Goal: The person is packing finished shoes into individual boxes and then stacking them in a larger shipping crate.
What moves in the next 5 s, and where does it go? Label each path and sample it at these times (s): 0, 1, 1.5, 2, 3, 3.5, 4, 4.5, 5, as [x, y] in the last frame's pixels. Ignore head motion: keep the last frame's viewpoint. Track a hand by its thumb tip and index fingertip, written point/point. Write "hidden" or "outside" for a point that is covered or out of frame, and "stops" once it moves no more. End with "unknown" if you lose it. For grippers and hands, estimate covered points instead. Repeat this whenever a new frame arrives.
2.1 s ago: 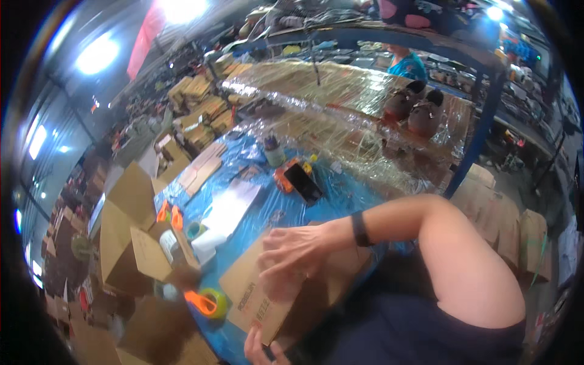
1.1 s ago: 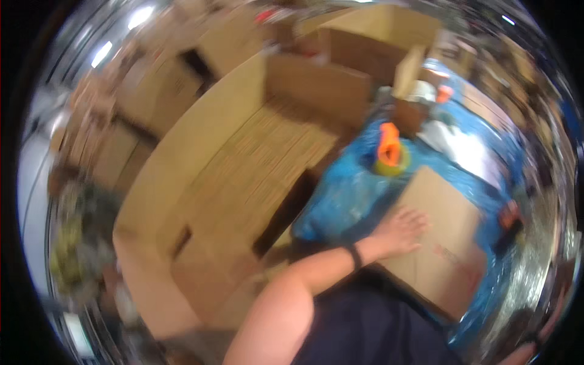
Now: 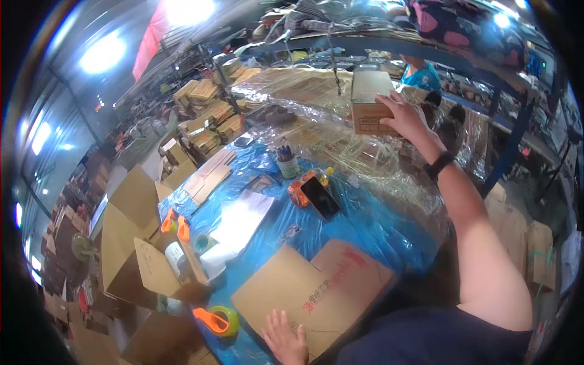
cardboard shoe box: [374, 103] [350, 117] [283, 307] [285, 306] [272, 295] [267, 289] [268, 288] [267, 292] [267, 292]
black marker pen: hidden hidden hidden [253, 183] [229, 236] [237, 236] [240, 234] [270, 291] [321, 307]
black marker cap: hidden hidden hidden hidden hidden hidden hidden [257, 329] [305, 338]
left hand: [303, 328]/[283, 313] [304, 327]/[285, 314] [273, 332]/[253, 319] [303, 342]/[281, 332] [303, 318]/[298, 318] [301, 311]/[298, 308] [301, 310]/[298, 308] [262, 331]/[258, 322] [295, 336]/[312, 337]
right hand: [383, 122]/[378, 94] [365, 134]/[345, 105] [300, 238]/[294, 235] [275, 183]/[270, 181] [220, 245]/[223, 245] [231, 245]/[238, 246] [232, 241]/[240, 244] [256, 305]/[264, 303] [311, 330]/[313, 325]

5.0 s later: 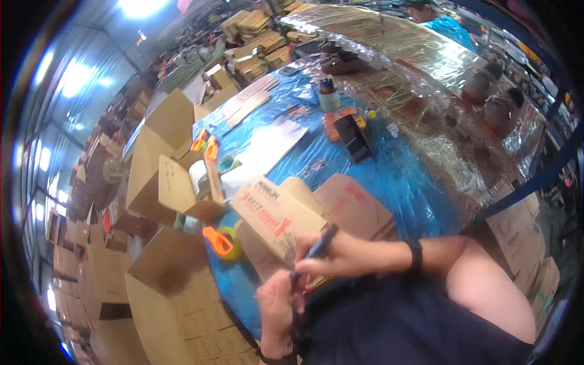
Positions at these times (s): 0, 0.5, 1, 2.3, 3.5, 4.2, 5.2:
cardboard shoe box: [276, 222] [272, 219] [252, 127] stops
black marker pen: [317, 248] [320, 219] [358, 186] [321, 140] hidden hidden hidden
cardboard shoe box: [347, 208] [347, 208] [347, 208] [311, 261] [311, 256] [274, 226] [302, 215]
gray shoe with orange sole: hidden hidden [427, 139] [427, 139] [427, 139] [427, 140] [256, 253]
gray shoe with orange sole: hidden hidden [447, 147] [447, 147] [447, 147] [444, 156] [363, 249]
left hand: [283, 273]/[301, 279] [283, 243]/[274, 232] [236, 186]/[221, 181] [243, 290]/[202, 263] [275, 290]/[263, 271] [294, 266]/[290, 256] [283, 262]/[270, 244]
right hand: [298, 271]/[303, 266] [310, 233]/[312, 218] [353, 191]/[347, 179] [368, 201]/[360, 194] [334, 226]/[318, 213] [423, 131]/[434, 121] [400, 226]/[371, 220]

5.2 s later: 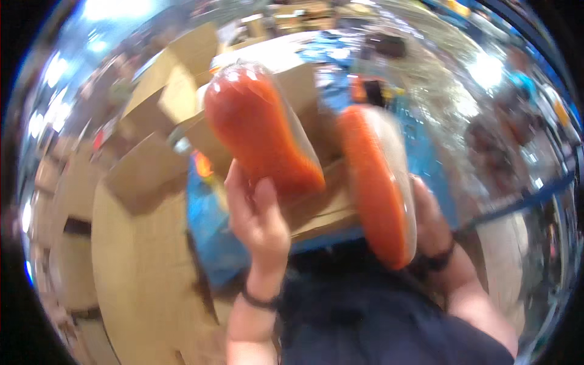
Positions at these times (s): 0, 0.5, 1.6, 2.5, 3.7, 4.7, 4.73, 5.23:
cardboard shoe box: [306, 155] [306, 155] [308, 174] [130, 249] hidden hidden hidden hidden
cardboard shoe box: [324, 170] [324, 170] [324, 170] [324, 170] [324, 170] [277, 175] [283, 176] [294, 184]
gray shoe with orange sole: [260, 132] [265, 216] hidden hidden hidden hidden hidden hidden
gray shoe with orange sole: [379, 182] [313, 166] hidden hidden hidden hidden hidden hidden
left hand: [281, 172]/[273, 147] [253, 211]/[253, 194] [298, 202]/[286, 161] [116, 260]/[93, 247] [277, 197]/[272, 171] [216, 190]/[218, 163] [227, 190]/[221, 161] [249, 196]/[238, 161]
right hand: [419, 178]/[388, 164] [325, 175]/[310, 159] [353, 153]/[332, 131] [321, 204]/[310, 191] [396, 187]/[363, 155] [314, 165]/[304, 158] [317, 157]/[306, 150] [342, 145]/[330, 123]

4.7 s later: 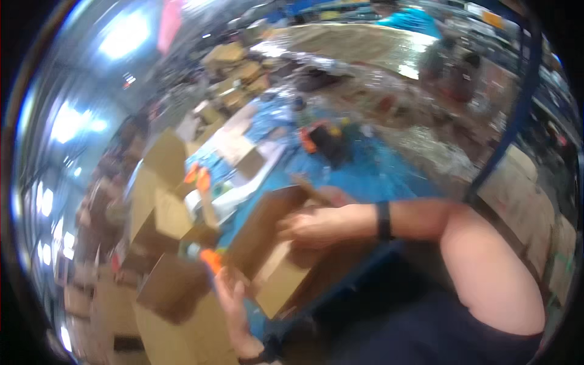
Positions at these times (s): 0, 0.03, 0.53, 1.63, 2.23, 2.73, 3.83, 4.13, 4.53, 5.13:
cardboard shoe box: [278, 251] [285, 250] [296, 252] [268, 230] [256, 255] [256, 255] [256, 255] [284, 263] [283, 260] [240, 321]
pair of gray shoes with orange soles: [452, 71] [452, 71] [452, 71] [466, 73] [369, 208] [362, 208] [292, 259] hidden hidden hidden
left hand: [233, 286]/[226, 264] [241, 282]/[228, 261] [261, 279]/[240, 257] [293, 277]/[287, 270] [340, 265]/[348, 242] [342, 273]/[340, 244] [243, 283]/[227, 273] [271, 295]/[261, 285] [287, 300]/[270, 269] [244, 341]/[230, 332]
right hand: [296, 238]/[286, 236] [295, 232]/[283, 232] [313, 209]/[296, 195] [443, 59]/[458, 58] [407, 234]/[374, 217] [383, 242]/[354, 227] [308, 199]/[295, 178] [319, 219]/[308, 215] [327, 232]/[302, 218] [308, 266]/[289, 244]

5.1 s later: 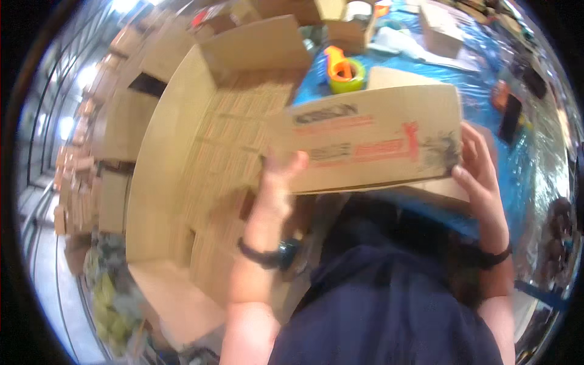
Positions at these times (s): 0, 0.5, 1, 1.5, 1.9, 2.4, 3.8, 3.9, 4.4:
cardboard shoe box: [365, 139] [226, 182] [235, 184] hidden hidden hidden hidden hidden hidden
cardboard shoe box: [411, 79] [411, 79] [411, 79] [411, 79] [433, 144] [461, 144] [434, 140] [434, 139] [434, 147]
left hand: [297, 160]/[283, 138] [194, 177]/[185, 150] [265, 177]/[245, 162] [259, 189]/[259, 179] [362, 143]/[369, 117] [359, 100]/[369, 75] [357, 107]/[371, 91] [354, 114]/[370, 98] [392, 127]/[395, 96]
right hand: [453, 166]/[450, 129] [403, 213]/[396, 205] [398, 239]/[394, 230] [467, 173]/[469, 149] [468, 195]/[466, 155] [504, 152]/[506, 149] [481, 129]/[470, 111] [480, 137]/[471, 113] [471, 135]/[481, 99]

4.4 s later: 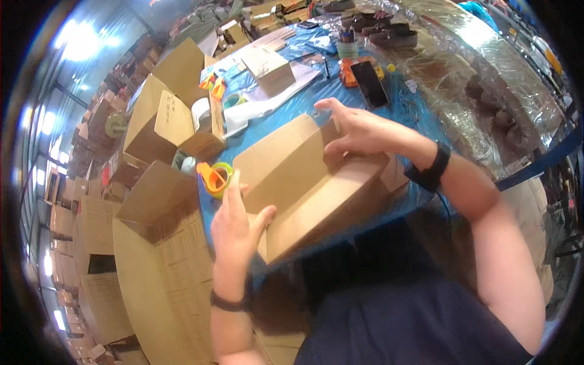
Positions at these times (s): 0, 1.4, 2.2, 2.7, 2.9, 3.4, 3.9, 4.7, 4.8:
cardboard shoe box: [306, 192] [274, 179] [273, 191] stops
gray shoe with orange sole: hidden [446, 87] [388, 176] [322, 130] [322, 144] [322, 176] [323, 174] [302, 185] [307, 154]
gray shoe with orange sole: hidden [458, 84] [419, 118] [379, 69] [266, 165] [274, 181] [270, 180] [310, 110] [296, 212]
left hand: [263, 209]/[246, 184] [286, 226]/[283, 206] [361, 217]/[370, 204] [314, 149]/[303, 136] [319, 168]/[311, 172] [317, 186]/[303, 170] [313, 188]/[303, 173] [287, 190]/[274, 173] [288, 191]/[278, 177]
right hand: [330, 150]/[319, 108] [456, 68]/[448, 67] [444, 163]/[423, 156] [387, 59]/[379, 41] [311, 131]/[300, 129] [298, 156]/[272, 148] [288, 149]/[263, 151] [364, 156]/[343, 139] [355, 187]/[337, 178]

